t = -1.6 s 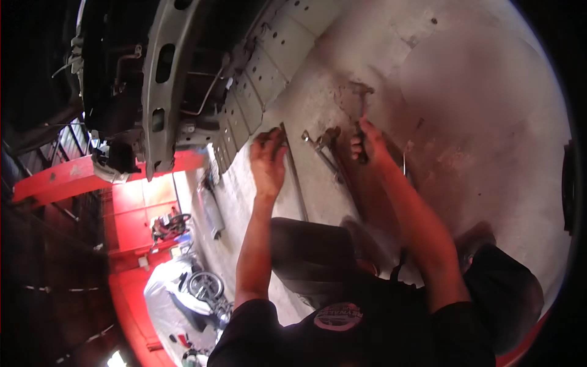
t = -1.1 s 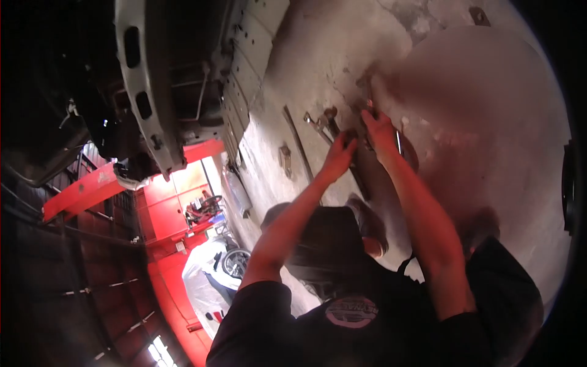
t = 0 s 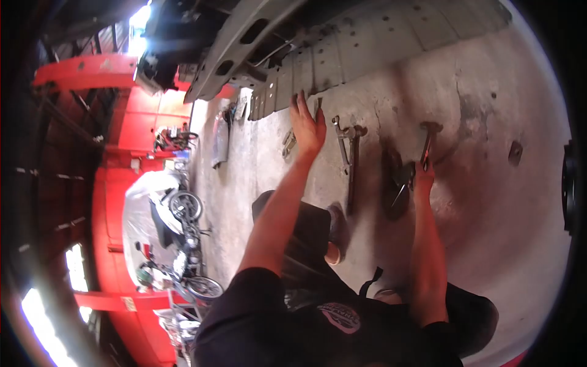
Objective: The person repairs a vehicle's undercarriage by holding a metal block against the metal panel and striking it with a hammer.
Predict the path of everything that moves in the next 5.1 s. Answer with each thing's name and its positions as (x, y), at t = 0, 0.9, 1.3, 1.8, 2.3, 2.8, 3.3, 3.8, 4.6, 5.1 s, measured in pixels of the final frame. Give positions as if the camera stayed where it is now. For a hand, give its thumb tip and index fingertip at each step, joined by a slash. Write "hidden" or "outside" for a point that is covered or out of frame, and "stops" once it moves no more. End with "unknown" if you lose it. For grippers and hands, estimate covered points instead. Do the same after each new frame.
ball-peen hammer: (427, 147) (441, 173) (448, 169) (448, 171) (505, 121) hidden hidden hidden (536, 171) (538, 159)
dark metal dolly block: (403, 175) (403, 175) (403, 175) (403, 175) (403, 175) (403, 175) (403, 175) (403, 175) (400, 175) (415, 164)
left hand: (320, 110)/(301, 92) (322, 114)/(310, 91) (442, 317)/(474, 285) unknown
right hand: (417, 162)/(420, 157) (441, 183)/(440, 180) (454, 183)/(448, 173) (455, 184)/(453, 178) (503, 159)/(500, 152) unknown

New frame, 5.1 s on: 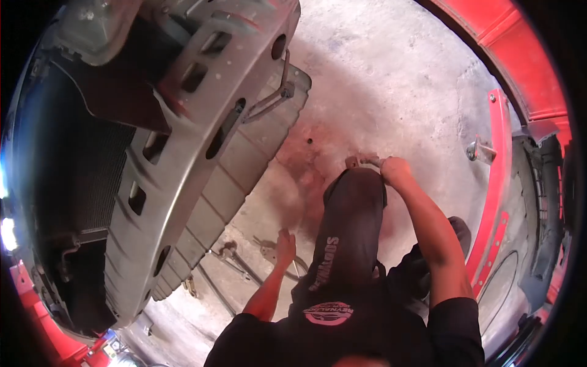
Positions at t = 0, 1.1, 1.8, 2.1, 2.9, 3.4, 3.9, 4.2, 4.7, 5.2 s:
ball-peen hammer: (374, 162) (337, 66) (321, 34) (306, 28) (303, 10) (304, 3) (307, 28) (316, 46) (327, 24) (342, 10)
dark metal dolly block: (288, 240) (296, 127) (318, 127) (308, 104) hidden hidden hidden hidden (310, 98) (309, 98)
left hand: (294, 236)/(286, 232) (310, 114)/(290, 116) (319, 118)/(310, 121) (287, 105)/(286, 89) (270, 101)/(263, 77) (269, 95)/(265, 72) (271, 95)/(264, 70) (272, 88)/(270, 63) (277, 103)/(274, 82) (279, 98)/(277, 81)
right hand: (388, 171)/(378, 166) (355, 67)/(350, 68) (344, 36)/(329, 29) (336, 33)/(320, 23) (333, 21)/(315, 2) (330, 17)/outside (333, 37)/(314, 20) (346, 46)/(328, 38) (356, 34)/(338, 13) (367, 25)/(351, 3)

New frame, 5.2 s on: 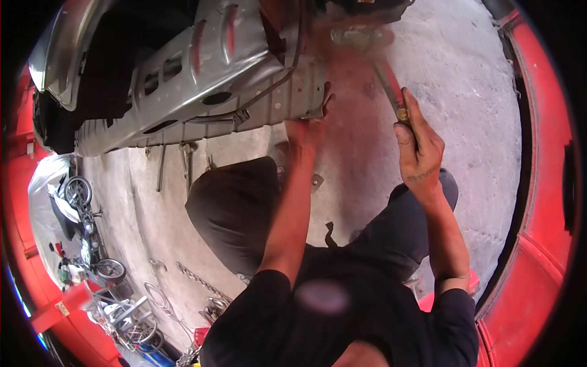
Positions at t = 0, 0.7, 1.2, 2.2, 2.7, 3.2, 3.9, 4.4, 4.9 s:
ball-peen hammer: (390, 85) (351, 120) (349, 120) (365, 98) (361, 113) (354, 113) (402, 69) (386, 66) (379, 79)
left hand: (287, 94)/(304, 78) (282, 99)/(296, 83) (288, 110)/(300, 97) (274, 89)/(295, 71) (280, 91)/(292, 79) (285, 97)/(297, 87) (288, 94)/(300, 83) (283, 94)/(297, 83) (283, 96)/(296, 87)
right hand: (399, 124)/(407, 89) (375, 139)/(366, 114) (376, 146)/(364, 122) (385, 133)/(385, 100) (379, 136)/(376, 111) (378, 143)/(370, 115) (407, 116)/(417, 82) (390, 110)/(401, 77) (379, 119)/(376, 90)

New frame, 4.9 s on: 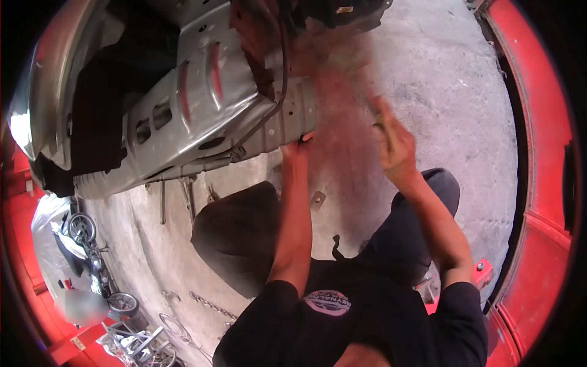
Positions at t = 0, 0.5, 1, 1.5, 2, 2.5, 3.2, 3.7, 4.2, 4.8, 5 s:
ball-peen hammer: (369, 94) (345, 104) (350, 111) (356, 113) (361, 112) (347, 136) (359, 131) (354, 115) (363, 142) (360, 141) (339, 154)
dark metal dolly block: (302, 139) (302, 140) (305, 140) (302, 142) (301, 142) (307, 139) (319, 152) (284, 127) (284, 126) (281, 126) (267, 170)
left hand: (275, 121)/(287, 110) (281, 121)/(291, 115) (282, 124)/(291, 116) (275, 121)/(284, 111) (278, 127)/(288, 117) (295, 124)/(307, 114) (325, 164)/(319, 140) (282, 140)/(280, 119) (281, 138)/(273, 116) (278, 133)/(264, 116) (276, 180)/(258, 163)
right hand: (373, 133)/(367, 106) (368, 119)/(362, 94) (377, 137)/(368, 108) (378, 139)/(371, 111) (375, 151)/(373, 121) (366, 159)/(364, 136) (363, 138)/(356, 139) (361, 125)/(350, 123) (364, 160)/(363, 150) (362, 157)/(362, 146) (350, 167)/(350, 157)

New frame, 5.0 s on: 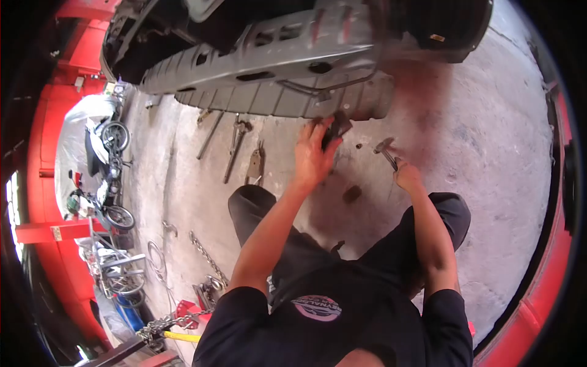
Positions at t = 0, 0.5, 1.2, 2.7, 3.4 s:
ball-peen hammer: (391, 158) (382, 156) (366, 164) (345, 168) (352, 170)
dark metal dolly block: (337, 127) (317, 170) (254, 116) (276, 150) (302, 157)
left hand: (339, 139)/(332, 117) (316, 177)/(313, 168) (245, 106)/(252, 103) (281, 148)/(286, 147) (307, 157)/(307, 155)
right hand: (396, 172)/(399, 165) (386, 169)/(389, 165) (366, 175)/(368, 174) (346, 187)/(350, 182) (355, 187)/(359, 177)

